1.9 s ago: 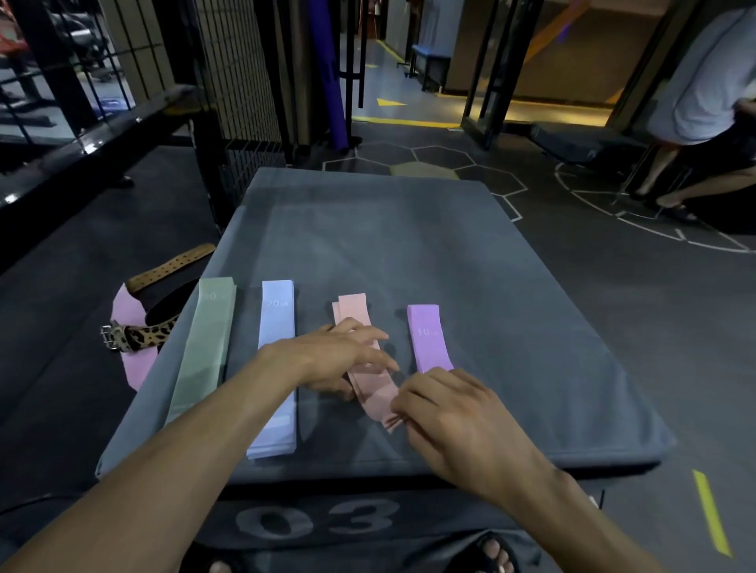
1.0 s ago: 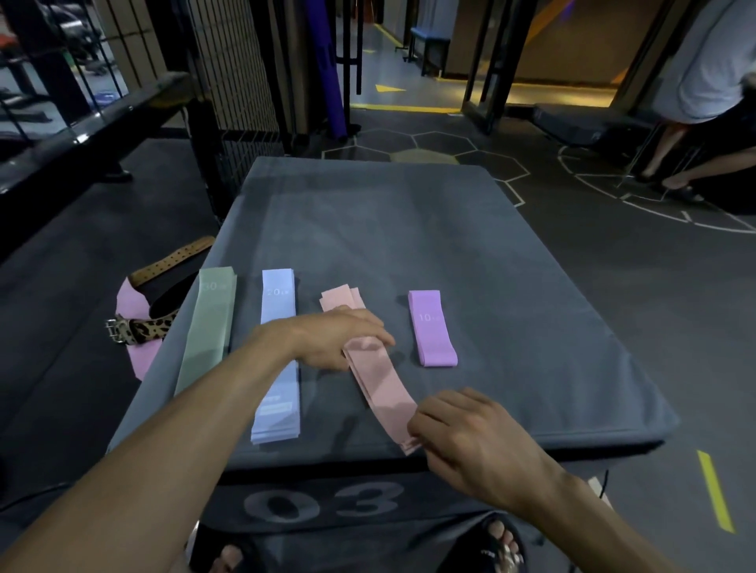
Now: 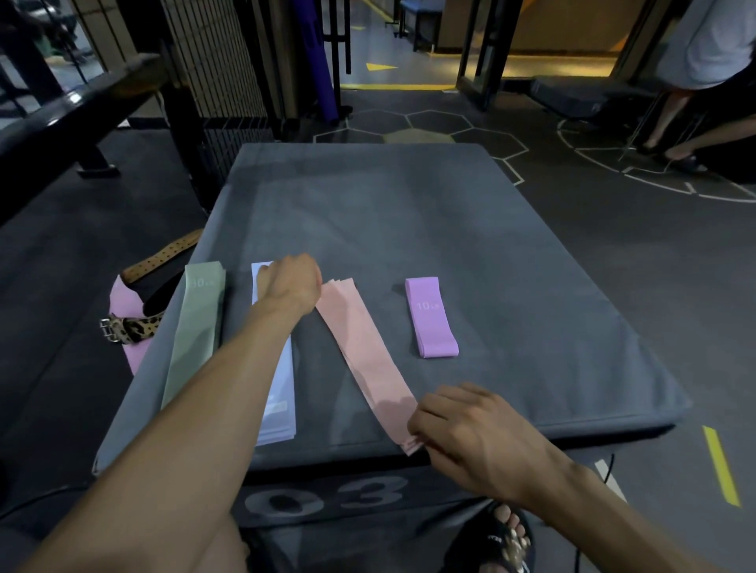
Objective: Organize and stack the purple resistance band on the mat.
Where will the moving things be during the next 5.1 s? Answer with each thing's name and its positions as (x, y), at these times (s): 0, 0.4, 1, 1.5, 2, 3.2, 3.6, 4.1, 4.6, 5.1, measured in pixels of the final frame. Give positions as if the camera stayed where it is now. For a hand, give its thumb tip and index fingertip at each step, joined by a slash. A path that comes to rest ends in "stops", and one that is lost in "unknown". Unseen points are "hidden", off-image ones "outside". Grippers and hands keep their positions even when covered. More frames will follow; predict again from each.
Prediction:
pink resistance band stack: (369, 360) (366, 359) (374, 360) (374, 361) (372, 353) (349, 312) (350, 311) (352, 317) stops
left hand: (306, 290)/(314, 289) (306, 282)/(316, 279) (322, 275)/(337, 273) (329, 299)/(372, 284) (356, 358)/(394, 340) (331, 347)/(337, 337) (359, 356)/(351, 353) (349, 368)/(345, 360) (341, 363)/(335, 354) (342, 362)/(334, 355)
right hand: (433, 451)/(427, 440) (433, 452)/(427, 443) (430, 454)/(427, 445) (427, 442)/(426, 437) (439, 403)/(437, 405) (340, 272)/(338, 266) (335, 283)/(338, 280) (334, 288)/(333, 284) (345, 287)/(345, 281) (345, 289)/(345, 283)

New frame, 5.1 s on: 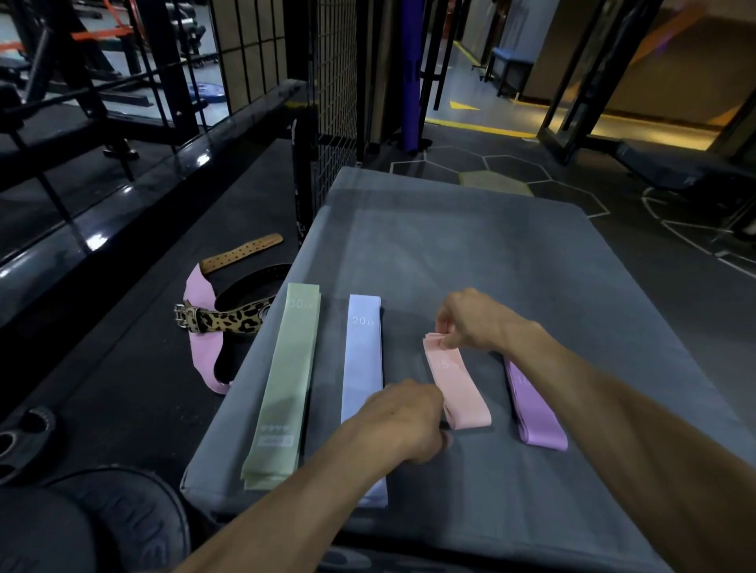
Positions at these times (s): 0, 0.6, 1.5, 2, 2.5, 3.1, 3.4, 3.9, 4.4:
pink resistance band stack: (456, 379) (459, 380) (448, 358) (447, 362) (439, 362) (440, 358) (449, 358) (453, 369) (448, 372)
left hand: (446, 431)/(432, 418) (446, 431)/(433, 418) (443, 393)/(448, 383) (447, 392)/(427, 363) (446, 392)/(427, 375) (442, 389)/(427, 376) (474, 388)/(456, 382) (453, 403)/(453, 389) (354, 370)/(370, 363)
right hand: (443, 343)/(443, 336) (450, 342)/(448, 333) (457, 336)/(455, 330) (454, 334)/(452, 337) (421, 325)/(439, 327) (448, 340)/(454, 344) (444, 333)/(445, 331) (449, 330)/(442, 320) (414, 304)/(424, 307)

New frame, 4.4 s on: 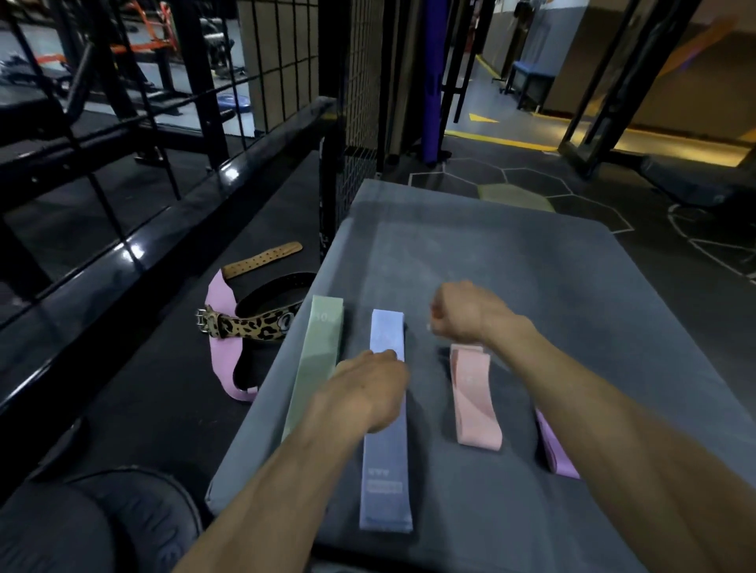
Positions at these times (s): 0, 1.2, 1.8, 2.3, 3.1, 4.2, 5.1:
light blue resistance band stack: (386, 431) (379, 422) (397, 226) (379, 423) (414, 497) (423, 520) (383, 405)
left hand: (379, 388)/(394, 382) (368, 400)/(395, 402) (343, 319)/(371, 315) (341, 355)/(363, 356) (420, 412)/(383, 378) (421, 399)/(387, 379) (359, 398)/(373, 412)
right hand: (440, 323)/(450, 327) (396, 313)/(393, 303) (428, 166)/(426, 159) (411, 437)/(402, 428) (424, 563)/(408, 562) (426, 569)/(414, 570) (394, 331)/(391, 323)

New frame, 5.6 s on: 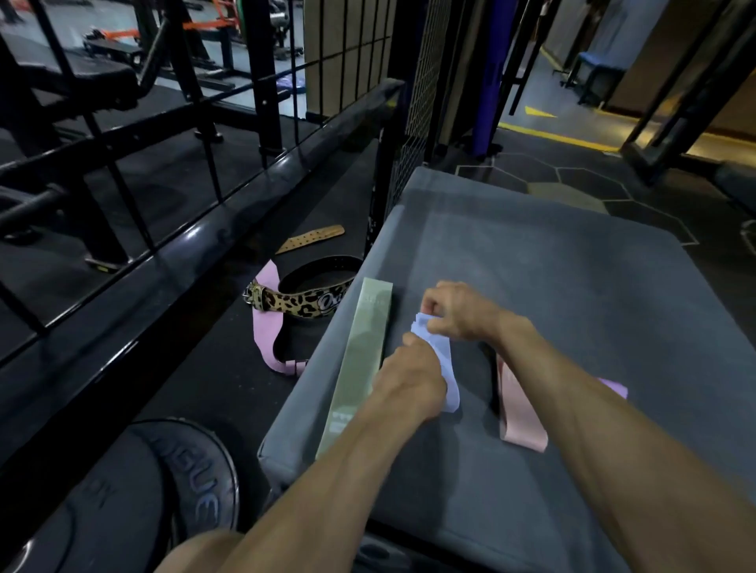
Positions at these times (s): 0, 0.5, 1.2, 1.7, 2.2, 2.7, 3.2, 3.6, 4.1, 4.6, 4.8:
light blue resistance band stack: (438, 360) (439, 364) (441, 371) (443, 357) (448, 359) (446, 364) (448, 375) (448, 376) (439, 371) stops
left hand: (430, 371)/(408, 349) (430, 373)/(417, 341) (418, 382)/(408, 348) (458, 390)/(409, 349) (452, 383)/(430, 337) (422, 402)/(436, 379) (422, 370)/(434, 356) (421, 377)/(435, 360) (389, 348)/(396, 344) (344, 340)/(344, 324) (339, 335)/(353, 329)
right hand: (428, 320)/(427, 314) (435, 328)/(429, 325) (431, 333)/(437, 334) (445, 327)/(452, 335) (447, 326)/(439, 322) (446, 326)/(446, 303) (451, 340)/(442, 329) (451, 346)/(439, 340) (444, 338)/(437, 335) (376, 286)/(379, 286) (381, 287)/(384, 285)

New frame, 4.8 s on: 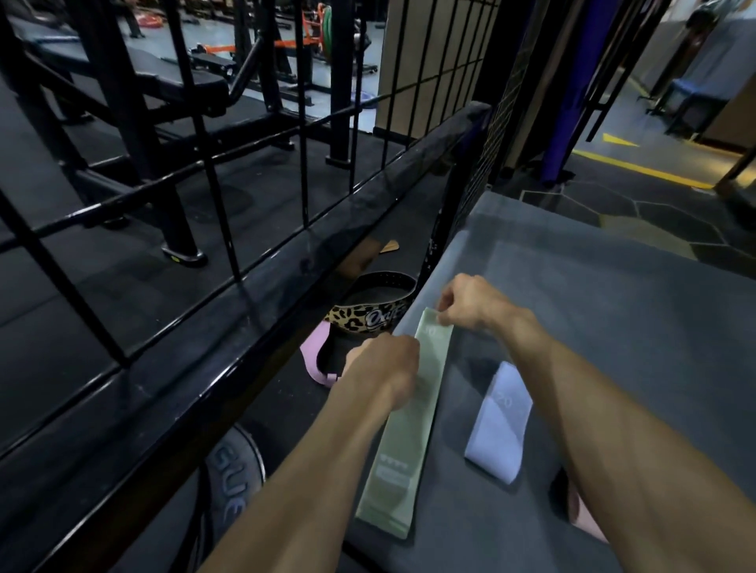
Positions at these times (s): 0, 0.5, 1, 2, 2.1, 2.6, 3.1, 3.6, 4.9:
green resistance band stack: (410, 416) (407, 415) (407, 447) outside outside outside outside hidden (419, 437)
left hand: (395, 367)/(409, 361) (397, 367)/(416, 363) (399, 386)/(428, 397) (412, 398)/(418, 388) (407, 402)/(419, 390) (445, 413)/(412, 355) (460, 430)/(418, 379) (412, 435)/(416, 455) (396, 400)/(401, 413)
right hand: (441, 318)/(444, 316) (433, 324)/(442, 322) (439, 306)/(448, 300) (432, 526)/(433, 516) (431, 547)/(430, 535) outside/(437, 565) outside (456, 476)/(461, 449) (426, 351)/(426, 337)

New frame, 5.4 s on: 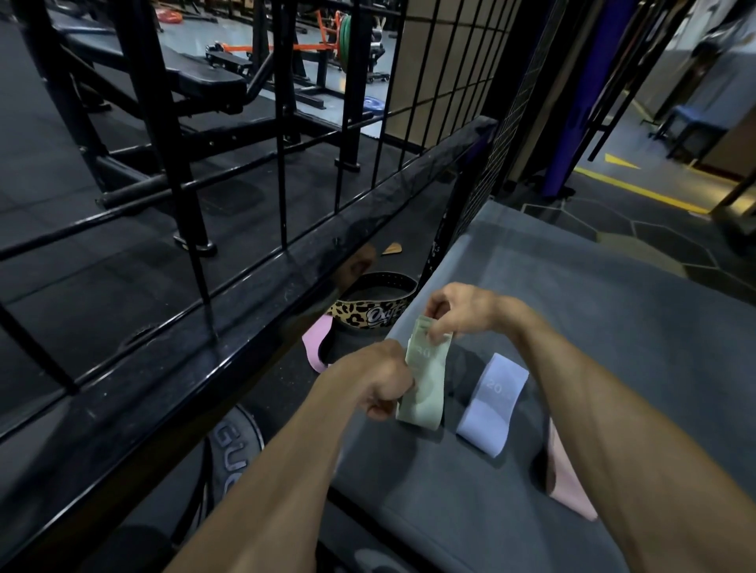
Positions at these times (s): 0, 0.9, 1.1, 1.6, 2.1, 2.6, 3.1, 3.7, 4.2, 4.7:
green resistance band stack: (425, 375) (423, 377) (422, 356) (427, 348) (435, 355) (437, 356) (437, 353) (439, 351) (434, 356) (427, 360)
left hand: (396, 381)/(399, 388) (403, 382)/(404, 386) (395, 356)/(395, 349) (424, 384)/(395, 344) (441, 391)/(423, 348) (445, 396)/(425, 357) (447, 397)/(425, 348) (445, 390)/(422, 346) (426, 360)/(416, 347) (416, 358)/(423, 356)
right hand: (431, 339)/(427, 324) (420, 339)/(425, 336) (434, 324)/(436, 326) (433, 323)/(435, 328) (428, 323)/(432, 313) (441, 334)/(446, 326) (440, 337)/(444, 324) (443, 331)/(444, 313) (439, 330)/(440, 301) (435, 350)/(436, 332)

